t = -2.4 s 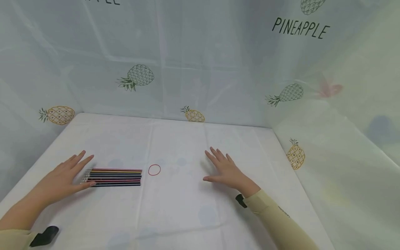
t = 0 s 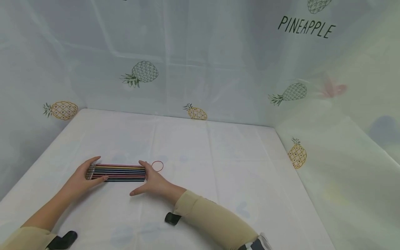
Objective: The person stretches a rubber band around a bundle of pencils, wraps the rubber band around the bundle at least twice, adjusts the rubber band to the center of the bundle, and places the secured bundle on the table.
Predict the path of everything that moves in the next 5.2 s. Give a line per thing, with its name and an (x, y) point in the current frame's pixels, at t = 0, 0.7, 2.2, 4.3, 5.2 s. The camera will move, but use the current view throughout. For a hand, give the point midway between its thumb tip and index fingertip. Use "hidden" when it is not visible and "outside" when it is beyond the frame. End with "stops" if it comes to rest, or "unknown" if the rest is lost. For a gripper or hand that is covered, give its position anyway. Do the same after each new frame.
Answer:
bundle of striped pencils: (117, 173) (117, 172) (120, 172) (130, 182) (161, 156)
left hand: (100, 167) (100, 169) (105, 176) (115, 188) (145, 166)
right hand: (132, 179) (131, 182) (135, 179) (148, 188) (173, 151)

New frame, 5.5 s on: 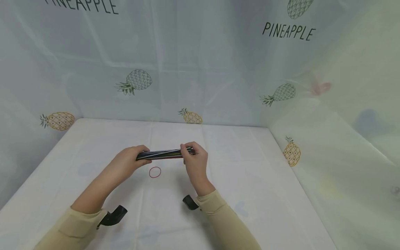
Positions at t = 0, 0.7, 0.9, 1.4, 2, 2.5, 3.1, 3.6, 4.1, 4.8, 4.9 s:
bundle of striped pencils: (163, 154) (172, 148) (173, 148) (171, 149) (171, 150) (174, 153) (173, 153) (172, 155) (172, 156) (172, 159) (170, 159)
left hand: (148, 161) (154, 145) (155, 143) (152, 139) (154, 147) (158, 148) (156, 145) (156, 145) (160, 153) (160, 160) (159, 160)
right hand: (181, 148) (197, 144) (199, 144) (197, 145) (195, 142) (198, 146) (198, 148) (197, 149) (194, 148) stops

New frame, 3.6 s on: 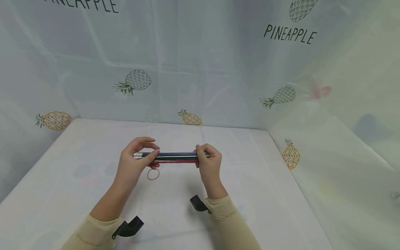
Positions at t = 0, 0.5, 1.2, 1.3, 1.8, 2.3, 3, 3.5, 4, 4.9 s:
bundle of striped pencils: (172, 157) (171, 158) (171, 162) (170, 162) (158, 162) (155, 163) (134, 163) (126, 163) (125, 163) (131, 163)
left hand: (156, 147) (159, 155) (159, 163) (158, 162) (145, 165) (143, 165) (121, 166) (113, 165) (114, 166) (120, 165)
right hand: (197, 152) (194, 150) (194, 151) (191, 151) (178, 158) (172, 157) (167, 164) (155, 178) (156, 182) (161, 180)

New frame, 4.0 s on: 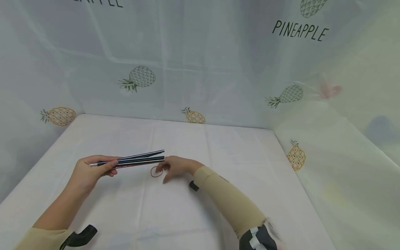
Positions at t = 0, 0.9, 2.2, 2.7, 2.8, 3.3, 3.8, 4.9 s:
bundle of striped pencils: (128, 161) (134, 161) (159, 162) (166, 164) (166, 164) (169, 164) (173, 165) (175, 170)
red rubber band: (156, 172) (160, 172) (214, 175) (216, 173) (216, 173) (212, 166) (207, 165) (202, 171)
left hand: (117, 164) (123, 163) (148, 164) (155, 165) (156, 165) (159, 165) (162, 166) (163, 170)
right hand: (159, 180) (163, 178) (212, 179) (217, 174) (216, 173) (204, 167) (198, 165) (194, 171)

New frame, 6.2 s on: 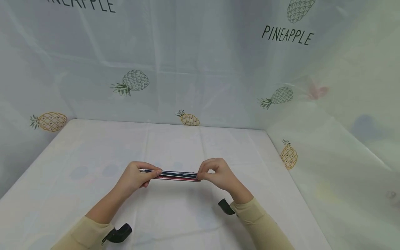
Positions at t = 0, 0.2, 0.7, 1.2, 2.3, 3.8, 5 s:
bundle of striped pencils: (172, 175) (170, 173) (169, 171) (161, 156) (166, 164) (166, 158) (163, 159)
red rubber band: (199, 175) (200, 173) (192, 168) (194, 154) (196, 161) (194, 157) (193, 158)
left hand: (160, 175) (157, 173) (157, 170) (150, 159) (154, 165) (150, 157) (145, 157)
right hand: (201, 181) (202, 181) (189, 169) (191, 152) (194, 160) stops

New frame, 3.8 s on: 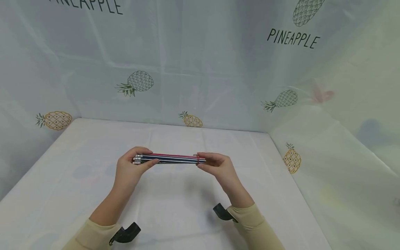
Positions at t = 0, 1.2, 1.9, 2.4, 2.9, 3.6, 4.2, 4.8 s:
bundle of striped pencils: (169, 159) (166, 160) (167, 160) (173, 166) (178, 167) (178, 167) (179, 173) (177, 173)
red rubber band: (198, 159) (196, 160) (196, 161) (195, 169) (201, 167) (198, 166) (194, 172) (192, 174)
left hand: (154, 158) (149, 158) (150, 157) (157, 162) (167, 168) (165, 168) (171, 175) (169, 176)
right hand: (198, 162) (199, 163) (196, 165) (188, 171) (193, 170) (199, 170) (188, 175) (190, 179)

